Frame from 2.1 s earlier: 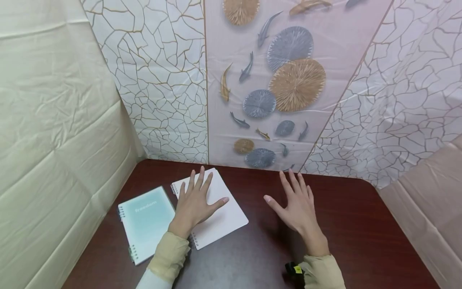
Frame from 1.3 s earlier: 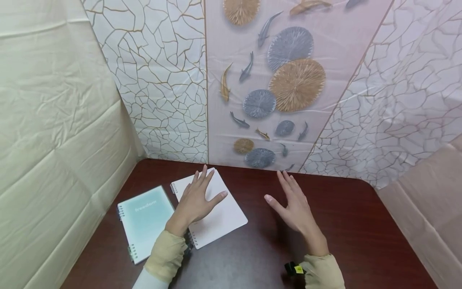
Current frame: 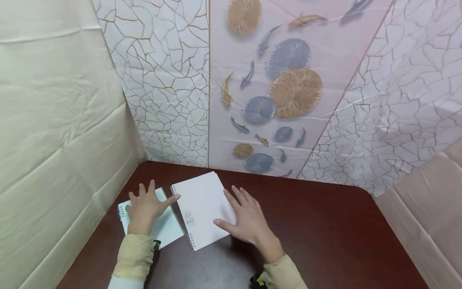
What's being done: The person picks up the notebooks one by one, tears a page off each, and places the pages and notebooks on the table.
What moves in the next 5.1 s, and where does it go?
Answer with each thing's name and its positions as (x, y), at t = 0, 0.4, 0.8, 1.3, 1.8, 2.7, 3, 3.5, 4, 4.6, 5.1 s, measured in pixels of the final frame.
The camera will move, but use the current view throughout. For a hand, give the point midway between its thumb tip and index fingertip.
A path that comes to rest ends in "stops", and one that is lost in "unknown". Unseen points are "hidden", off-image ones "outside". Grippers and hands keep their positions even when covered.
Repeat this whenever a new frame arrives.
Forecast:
teal spiral notebook: (150, 222) (150, 222) (151, 222) (152, 220) (161, 218) (203, 214) (216, 214) (226, 216) (221, 215) (215, 214) (204, 215)
pale pink spiral notebook: (206, 210) (206, 209) (206, 210) (212, 210) (217, 211) (265, 217) (282, 222) (293, 229) stops
left hand: (170, 187) (173, 201) (173, 207) (172, 208) (183, 207) (223, 209) (236, 211) (246, 213) unknown
right hand: (225, 203) (213, 204) (206, 208) unknown

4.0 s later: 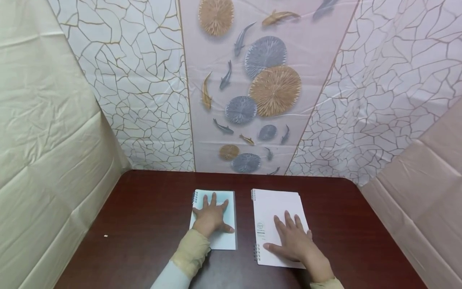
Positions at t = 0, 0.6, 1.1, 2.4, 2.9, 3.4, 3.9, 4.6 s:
teal spiral notebook: (209, 219) (203, 219) (191, 221) (188, 219) (195, 213) stops
right hand: (273, 229) (273, 229) (276, 228) (224, 199) stops

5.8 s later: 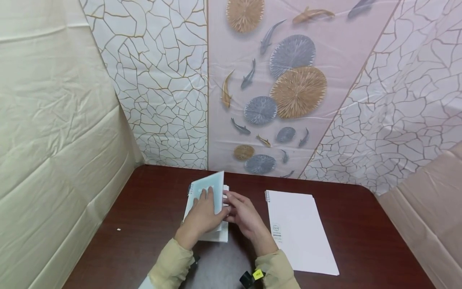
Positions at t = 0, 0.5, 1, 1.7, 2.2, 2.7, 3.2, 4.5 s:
teal spiral notebook: (207, 210) (204, 209) (203, 209) (193, 207) stops
left hand: (223, 196) (214, 194) (195, 182) (174, 190) (164, 189) (155, 198) stops
right hand: (229, 192) (224, 191) (224, 196) (230, 201) (228, 207) (228, 207) (227, 206) (226, 199)

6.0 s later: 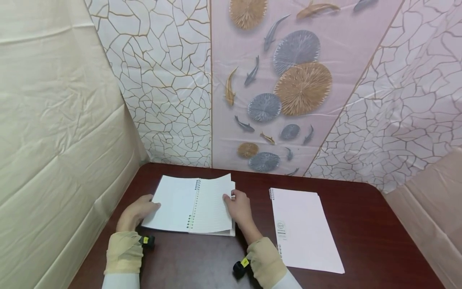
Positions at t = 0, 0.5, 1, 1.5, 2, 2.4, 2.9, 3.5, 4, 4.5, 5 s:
right hand: (231, 196) (237, 200) (236, 200) (236, 201) (236, 201) (235, 199) (227, 188) stops

